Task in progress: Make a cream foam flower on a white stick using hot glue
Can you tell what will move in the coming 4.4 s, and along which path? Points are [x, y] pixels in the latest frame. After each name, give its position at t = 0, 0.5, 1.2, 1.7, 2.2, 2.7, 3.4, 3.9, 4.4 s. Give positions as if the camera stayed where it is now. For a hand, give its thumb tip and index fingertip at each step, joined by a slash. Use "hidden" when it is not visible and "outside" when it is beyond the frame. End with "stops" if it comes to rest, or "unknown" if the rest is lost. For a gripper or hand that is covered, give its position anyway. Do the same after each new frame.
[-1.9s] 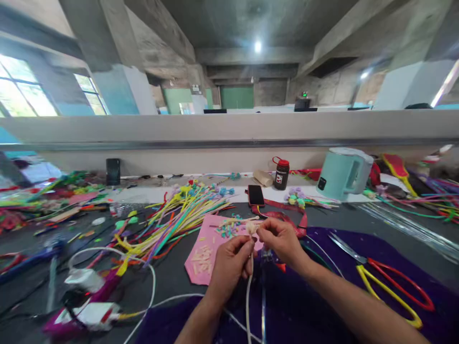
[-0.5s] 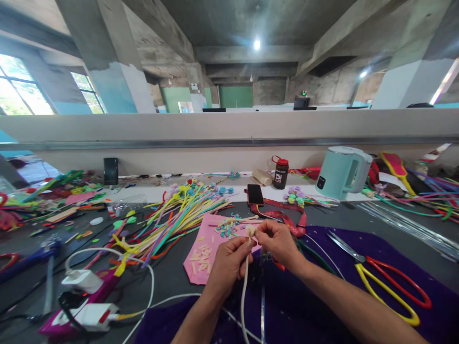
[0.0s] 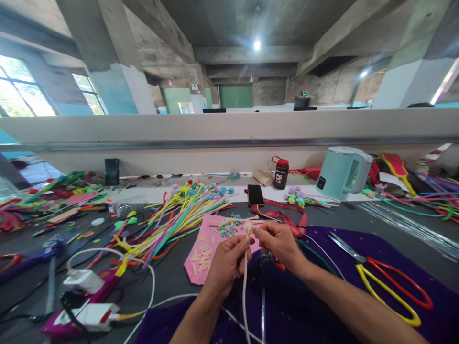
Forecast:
left hand: [252, 239]/[253, 249] [245, 240]/[250, 244] [247, 239]/[249, 249] [249, 240]/[253, 246] [249, 240]/[253, 244] [241, 236]/[245, 237] [243, 237]/[248, 232] [242, 234]/[248, 237] [253, 243]/[252, 264]
right hand: [256, 230]/[259, 242] [256, 230]/[258, 246] [251, 241]/[251, 241] [255, 236]/[256, 235] [257, 234]/[259, 239] [255, 234]/[259, 247] [245, 245]/[250, 256] [241, 249]/[248, 262] [262, 234]/[256, 230]

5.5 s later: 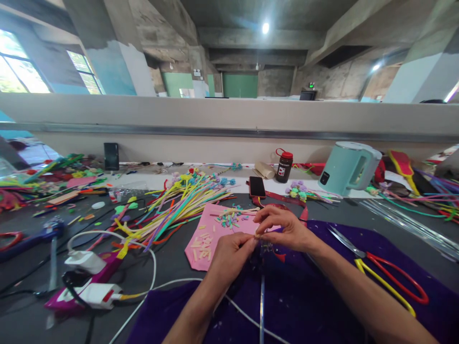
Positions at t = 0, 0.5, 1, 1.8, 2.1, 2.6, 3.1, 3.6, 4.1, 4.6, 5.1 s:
cream foam flower on white stick: [255, 240] [255, 238] [254, 239] [246, 270] [248, 270] [250, 267] [245, 263] [246, 261] [245, 261] [252, 264] [258, 261]
left hand: [257, 240]/[260, 253] [256, 239]/[254, 257] [258, 237]/[258, 253] [258, 236]/[255, 252] [258, 239]/[256, 249] [260, 243]/[261, 244] [256, 235]/[253, 245] [253, 232]/[255, 238] [248, 231]/[253, 236] [254, 231]/[256, 248] [260, 236]/[257, 246]
right hand: [262, 240]/[257, 236] [261, 238]/[257, 237] [262, 238]/[257, 232] [253, 238]/[246, 221] [254, 235]/[247, 222] [256, 228]/[251, 218] [265, 218]/[257, 206] [263, 213]/[265, 222] [254, 227]/[257, 229] [252, 229]/[252, 232] [258, 223]/[258, 229]

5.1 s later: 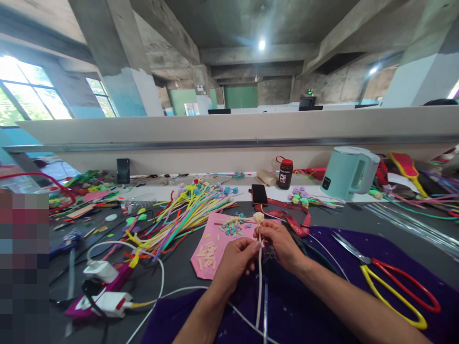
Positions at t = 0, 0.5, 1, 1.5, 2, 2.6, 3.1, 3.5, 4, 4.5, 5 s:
cream foam flower on white stick: [260, 268] [275, 267] [274, 269] [274, 267] [272, 269] [272, 266] [255, 272] [258, 263] [255, 270] [251, 272] [232, 277]
left hand: [261, 242]/[259, 253] [251, 236]/[248, 236] [249, 235]/[248, 242] [251, 236]/[253, 234] [250, 236]/[249, 240] [244, 233]/[249, 231] [246, 234]/[240, 242] [246, 234]/[240, 243] [245, 235]/[240, 243] [244, 234]/[246, 245] [237, 230]/[242, 231]
right hand: [259, 230]/[259, 235] [252, 236]/[256, 245] [249, 237]/[255, 249] [252, 234]/[255, 245] [251, 236]/[254, 249] [253, 234]/[252, 242] [253, 235]/[257, 244] [249, 244]/[251, 250] [250, 244]/[254, 244] [249, 244]/[252, 253] [251, 247]/[257, 252]

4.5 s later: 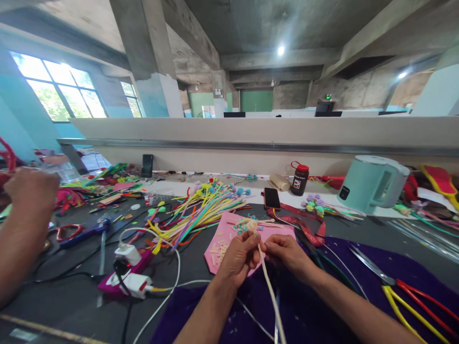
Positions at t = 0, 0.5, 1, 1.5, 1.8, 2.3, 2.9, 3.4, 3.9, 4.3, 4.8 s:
cream foam flower on white stick: [265, 272] [247, 274] [234, 272] [246, 279] [250, 283] [257, 282] [255, 279] [255, 284] [261, 285] [257, 285] [265, 286]
blue hot glue gun: hidden [282, 267] [282, 267] [282, 267] [282, 267] [282, 267] [300, 253] [303, 261] [300, 265] [299, 262] [299, 261]
left hand: [260, 234]/[261, 245] [254, 230]/[257, 231] [241, 225]/[244, 226] [253, 233]/[256, 234] [259, 239]/[261, 241] [254, 241]/[257, 239] [251, 240]/[247, 242] [253, 241]/[252, 248] [260, 245]/[257, 254] [261, 246]/[253, 253] [262, 246]/[260, 256]
right hand: [264, 244]/[266, 254] [266, 248]/[270, 253] [268, 250]/[265, 253] [274, 245]/[263, 235] [292, 254]/[282, 240] [297, 290]/[295, 271] [307, 266]/[296, 266] [307, 280]/[293, 282] [306, 286]/[292, 292] [305, 281]/[291, 287] [304, 281]/[291, 288]

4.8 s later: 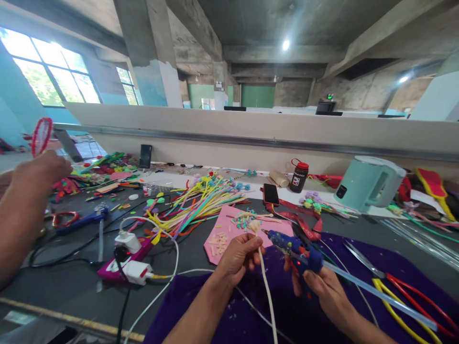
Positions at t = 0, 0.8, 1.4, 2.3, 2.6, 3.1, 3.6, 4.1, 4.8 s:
cream foam flower on white stick: [264, 275] [266, 276] [265, 276] [262, 276] [261, 275] [240, 273] [229, 265] [211, 260] [198, 257]
blue hot glue gun: [298, 252] [296, 252] [295, 252] [292, 256] [292, 255] [285, 262] [270, 242] stops
left hand: [262, 238]/[259, 247] [265, 240]/[263, 251] [265, 240]/[263, 252] [263, 238]/[262, 251] [263, 239]/[262, 250] [248, 230]/[246, 241] [235, 224]/[235, 228] [213, 220]/[215, 223] [195, 219]/[198, 224]
right hand: [302, 271]/[289, 278] [299, 271]/[301, 292] [298, 269]/[302, 292] [296, 274]/[301, 292] [297, 275]/[301, 293] [300, 281]/[292, 263] [301, 264]/[295, 254] [244, 253]/[248, 254] [224, 244]/[233, 243]

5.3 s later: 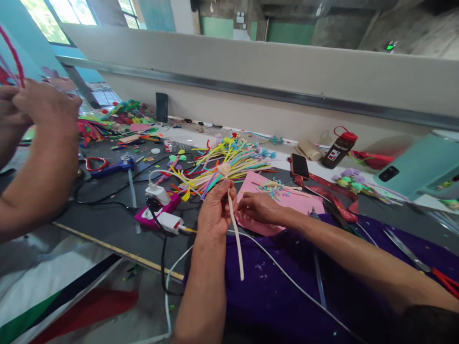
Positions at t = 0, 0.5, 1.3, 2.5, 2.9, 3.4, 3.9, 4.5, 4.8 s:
cream foam flower on white stick: [235, 222] [237, 221] [243, 224] [274, 243] [312, 241] [318, 242] [311, 240] [313, 238] [317, 241]
small cream foam petal: hidden hidden [248, 213] [294, 204] [324, 198] [322, 203] [326, 189] [323, 205] [322, 206]
left hand: [231, 181]/[233, 185] [235, 182]/[236, 186] [243, 185]/[244, 188] [285, 203]/[282, 210] [321, 201]/[317, 211] [323, 204]/[320, 218] [319, 202]/[312, 214] [319, 204]/[315, 216] [322, 206]/[316, 218]
right hand: [245, 210]/[240, 211] [246, 200]/[243, 201] [252, 222]/[254, 221] [302, 208]/[298, 208] [331, 206]/[325, 203] [326, 207]/[323, 206] [336, 193]/[327, 195] [326, 209]/[320, 208] [326, 208]/[323, 212]

